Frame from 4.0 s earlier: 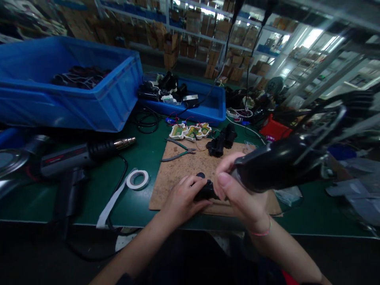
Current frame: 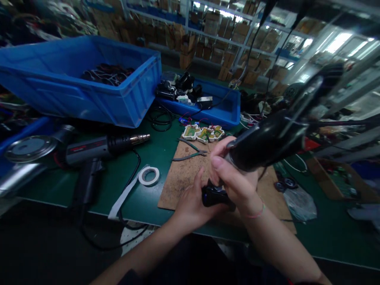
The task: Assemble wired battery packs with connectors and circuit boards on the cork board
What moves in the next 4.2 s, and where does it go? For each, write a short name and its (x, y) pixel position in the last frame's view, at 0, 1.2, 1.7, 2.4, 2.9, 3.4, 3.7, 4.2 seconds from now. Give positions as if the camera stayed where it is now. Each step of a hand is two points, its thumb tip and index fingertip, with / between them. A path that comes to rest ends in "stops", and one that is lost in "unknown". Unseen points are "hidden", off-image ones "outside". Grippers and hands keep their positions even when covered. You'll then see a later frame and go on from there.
black and silver electric screwdriver: (252, 150) outside outside outside outside (331, 167) (306, 164) outside
black and white wired battery housing: hidden (226, 210) (224, 209) (225, 204) (221, 201) stops

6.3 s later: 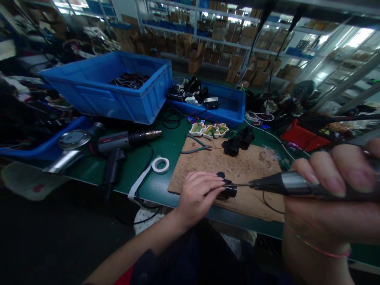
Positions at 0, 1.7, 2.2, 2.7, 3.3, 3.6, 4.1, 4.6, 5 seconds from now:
black and silver electric screwdriver: (327, 185) (251, 165) (300, 175) (327, 180) (334, 195) stops
black and white wired battery housing: (224, 188) hidden (221, 187) (221, 187) (219, 169) (220, 170) (209, 155) (224, 150) (221, 155)
small round cap with red rim: (291, 180) (291, 180) (291, 180) (291, 180) (291, 180) (291, 178) (262, 191) (262, 190) (243, 166)
right hand: outside/(374, 160) (217, 172)/(212, 165) unknown

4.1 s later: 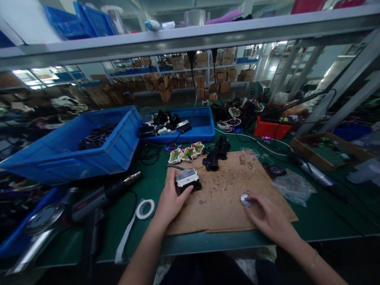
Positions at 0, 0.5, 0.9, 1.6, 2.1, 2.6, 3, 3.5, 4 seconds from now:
black and white wired battery housing: (188, 181) (196, 174) (195, 179) (194, 180) stops
small round cap with red rim: (246, 199) (244, 200) (212, 187) (207, 187) stops
left hand: (190, 187)/(178, 169) (192, 177)/(188, 167) (190, 182)/(188, 173) (188, 183)/(186, 173) (187, 183)/(185, 173) (188, 183)/(186, 171) (189, 183)/(189, 174) (188, 182)/(187, 173) (188, 183)/(185, 173)
right hand: (247, 209)/(246, 198) (246, 205)/(242, 196) (216, 197)/(213, 181) (216, 195)/(206, 180) (213, 195)/(205, 179) (215, 197)/(206, 182) (223, 197)/(206, 191) (215, 198)/(207, 181) (211, 197)/(207, 182)

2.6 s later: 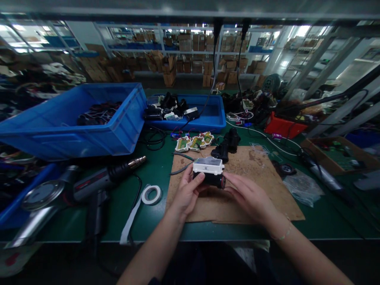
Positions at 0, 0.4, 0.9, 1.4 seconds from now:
right hand: (230, 191)/(224, 175) (239, 192)/(227, 185) (229, 191)/(224, 174) (226, 190)/(223, 174)

